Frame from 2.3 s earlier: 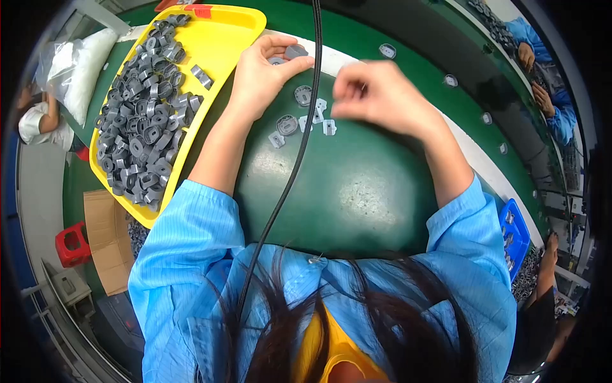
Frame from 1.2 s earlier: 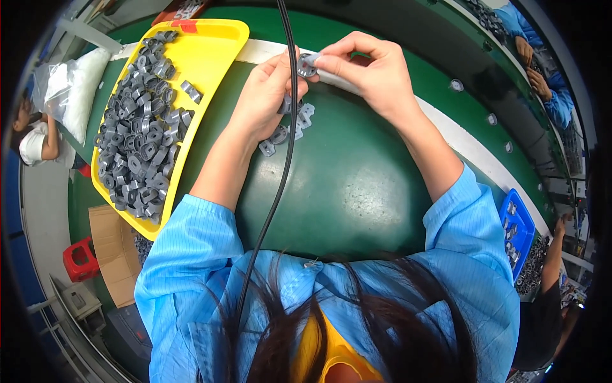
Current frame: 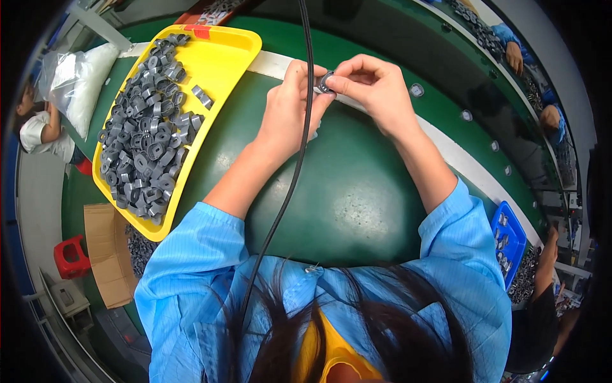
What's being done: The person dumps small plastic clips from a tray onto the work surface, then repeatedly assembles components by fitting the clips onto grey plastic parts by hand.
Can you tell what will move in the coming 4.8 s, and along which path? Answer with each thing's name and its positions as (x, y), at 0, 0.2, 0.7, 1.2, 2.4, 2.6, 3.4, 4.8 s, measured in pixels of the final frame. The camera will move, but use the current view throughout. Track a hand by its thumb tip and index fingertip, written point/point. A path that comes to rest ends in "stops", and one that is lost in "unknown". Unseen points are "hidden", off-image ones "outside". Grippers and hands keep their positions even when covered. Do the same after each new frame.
orange plastic tray: (210, 11) (210, 11) (210, 11) (210, 11) (383, 72) (396, 120) (258, 161) hidden
grey round plastic part: (325, 83) (334, 93) (340, 89) (390, 52) hidden hidden hidden hidden
small translucent plastic clip: (326, 83) (334, 93) (340, 89) hidden hidden hidden hidden hidden
left hand: (332, 92)/(321, 74) (334, 109)/(331, 83) (345, 104)/(337, 80) (324, 111)/(310, 93) (290, 100)/(285, 89) (293, 63)/(277, 58) (259, 62)/(282, 57) (318, 97)/(324, 91)
right hand: (332, 78)/(336, 72) (337, 89)/(337, 85) (344, 93)/(342, 83) (372, 54)/(375, 49) (447, 52)/(440, 44) (446, 77)/(444, 65) (437, 159)/(395, 119) unknown

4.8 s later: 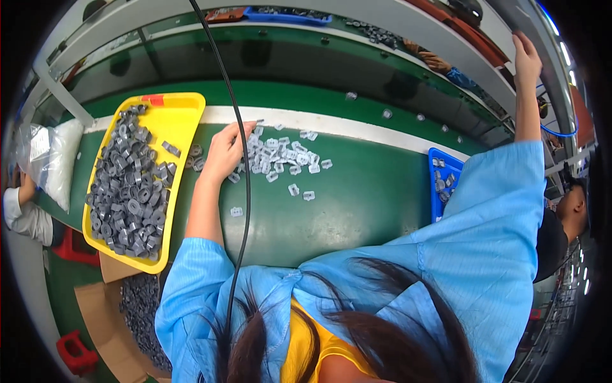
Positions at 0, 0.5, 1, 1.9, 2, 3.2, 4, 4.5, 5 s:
orange plastic tray: (507, 53) (475, 42) hidden hidden hidden hidden hidden hidden hidden
grey round plastic part: hidden hidden hidden hidden hidden hidden (175, 120) (223, 117) (224, 114)
left hand: (249, 128)/(253, 124) (259, 164)/(244, 130) (266, 184)/(236, 154) (215, 176)/(205, 155) (217, 177)/(208, 157) (80, 185)/(79, 175) (173, 117)/(174, 110) (235, 120)/(225, 106) (232, 119)/(219, 109)
right hand: (517, 34)/(516, 30) (279, 146)/(285, 122) (252, 131)/(245, 130) (240, 120)/(239, 122) (239, 120)/(239, 122) (228, 120)/(226, 114) (287, 191)/(261, 164) (254, 131)/(255, 126) (230, 110)/(231, 110)

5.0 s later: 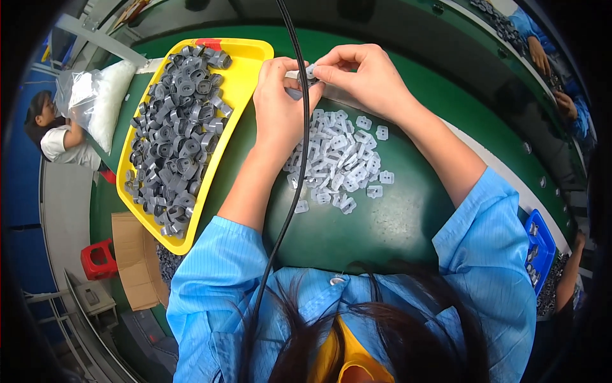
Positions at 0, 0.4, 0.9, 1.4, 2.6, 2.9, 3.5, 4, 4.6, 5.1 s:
grey round plastic part: (307, 77) (309, 78) (319, 85) (327, 89) hidden hidden hidden (468, 103) stops
small translucent plastic clip: (311, 71) (311, 74) (319, 83) (326, 88) hidden hidden hidden hidden hidden hidden
grey round plastic part: (295, 93) (296, 94) (307, 99) (305, 102) (308, 83) (314, 77) (317, 80) (317, 82) (325, 90) (331, 89)
small translucent plastic clip: hidden hidden hidden hidden (356, 74) (331, 72) (339, 67) (329, 79) (328, 88) (332, 89)
left hand: (319, 86)/(301, 69) (324, 84)/(304, 64) (329, 90)/(311, 69) (332, 100)/(333, 71) (324, 89)/(306, 67) (324, 87)/(316, 80) (324, 82)/(311, 69) (329, 91)/(309, 69) (339, 98)/(330, 70) (341, 103)/(329, 76)
right hand: (317, 73)/(319, 73) (318, 78)/(321, 77) (322, 80)/(319, 78) (335, 90)/(331, 80) (353, 86)/(351, 83) (335, 71)/(325, 67) (348, 61)/(340, 65) (337, 77)/(330, 76) (334, 83)/(335, 77) (339, 88)/(335, 81)

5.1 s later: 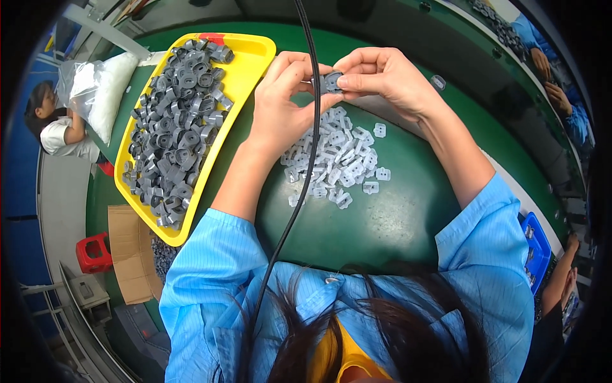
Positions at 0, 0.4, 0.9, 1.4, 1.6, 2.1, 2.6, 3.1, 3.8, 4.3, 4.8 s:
grey round plastic part: (332, 82) (335, 89) (366, 65) (473, 121) stops
small translucent plastic clip: (333, 82) (338, 87) (365, 61) (380, 63) (380, 63) hidden hidden hidden hidden hidden hidden
grey round plastic part: hidden hidden (296, 75) (312, 73) (314, 75) (318, 77) (330, 84) (340, 82) (384, 46) hidden hidden
small translucent plastic clip: (380, 130) (380, 130) (380, 130) (382, 130) (383, 115) (320, 74) (331, 84) (339, 83) hidden hidden hidden
grey round plastic part: hidden hidden hidden hidden hidden hidden hidden hidden hidden (284, 83) (292, 64)
small translucent plastic clip: hidden hidden hidden hidden hidden hidden hidden hidden hidden (321, 112) (355, 90)
left hand: (341, 98)/(331, 70) (340, 99)/(334, 70) (311, 69)/(303, 47) (325, 85)/(316, 61) (326, 85)/(315, 62) (331, 85)/(312, 67) (342, 96)/(333, 70) (355, 98)/(345, 64) (216, 74)/(202, 56) (292, 54)/(285, 54) (299, 73)/(290, 50)
right hand: (340, 82)/(336, 76) (345, 86)/(340, 79) (364, 62)/(356, 52) (390, 136)/(380, 124) (384, 121)/(376, 111) (326, 75)/(329, 74) (335, 79)/(332, 78) (345, 82)/(332, 73) (366, 46)/(364, 34) (330, 114)/(326, 104) (353, 92)/(348, 83)

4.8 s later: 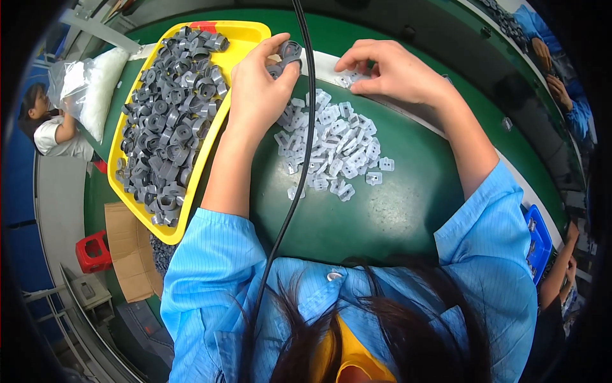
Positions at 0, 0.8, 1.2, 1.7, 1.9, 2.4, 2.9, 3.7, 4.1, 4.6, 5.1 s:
grey round plastic part: (290, 51) (323, 52) (323, 52) (333, 59) (335, 57) (387, 38) hidden hidden hidden hidden hidden
small translucent plastic clip: (356, 78) (326, 54) (326, 53) (332, 59) (335, 57) hidden hidden hidden hidden hidden hidden
grey round plastic part: hidden (321, 71) (322, 69) (313, 67) (316, 61) (288, 42) (296, 50) (328, 63) (326, 56) (342, 74) (340, 47)
small translucent plastic clip: hidden hidden hidden hidden hidden hidden (351, 62) (327, 59) (326, 56) (342, 73) (339, 47)
grey round plastic part: hidden (293, 73) (291, 73) (288, 74) (284, 69) (268, 58) (277, 59) (312, 73) (309, 71) (317, 78) (313, 46)
left hand: (297, 61)/(287, 37) (325, 73)/(316, 39) (324, 69)/(314, 41) (321, 72)/(322, 49) (320, 61)/(318, 45) (297, 42)/(290, 39) (298, 63)/(289, 40) (336, 71)/(315, 49) (336, 65)/(313, 46) (352, 88)/(338, 60) (318, 46)/(321, 47)
right hand: (354, 80)/(349, 70) (330, 55)/(333, 52) (331, 55)/(337, 51) (340, 57)/(334, 52) (336, 63)/(335, 49) (379, 39)/(383, 33) (349, 69)/(346, 63) (330, 58)/(334, 58) (329, 57)/(333, 51) (345, 73)/(342, 68) (341, 47)/(339, 38)

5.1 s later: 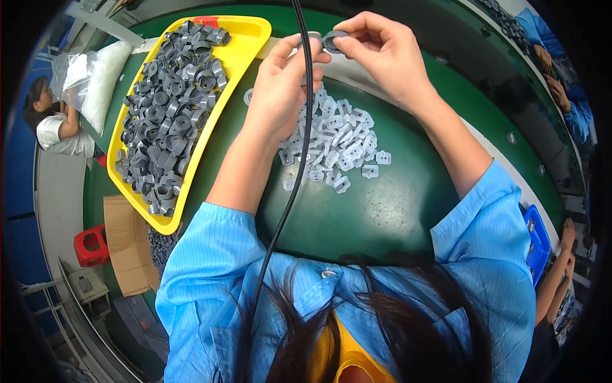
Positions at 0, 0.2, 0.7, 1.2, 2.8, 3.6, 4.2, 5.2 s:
grey round plastic part: (336, 41) (324, 63) (382, 37) (387, 48) stops
small translucent plastic clip: (336, 41) (346, 42) (369, 44) (388, 47) hidden hidden hidden hidden
grey round plastic part: (310, 40) (304, 71) (283, 46) (312, 56) (339, 84) (344, 67) (378, 36) hidden
small translucent plastic clip: hidden hidden hidden (339, 102) (338, 84) (344, 66) hidden hidden
grey round plastic part: hidden hidden (275, 67) (293, 66) hidden (322, 83) (283, 63) (310, 62)
left hand: (315, 40)/(318, 42) (297, 33)/(314, 36) (280, 40)/(288, 39) (322, 69)/(307, 44) (343, 96)/(350, 69) (353, 79)/(338, 53) (291, 71)/(281, 51) (328, 73)/(315, 49)
right hand: (337, 42)/(336, 33) (327, 66)/(325, 53) (365, 46)/(370, 38) (345, 99)/(350, 93) (347, 86)/(341, 72) (347, 64)/(337, 55) (372, 38)/(376, 28) (340, 58)/(347, 59)

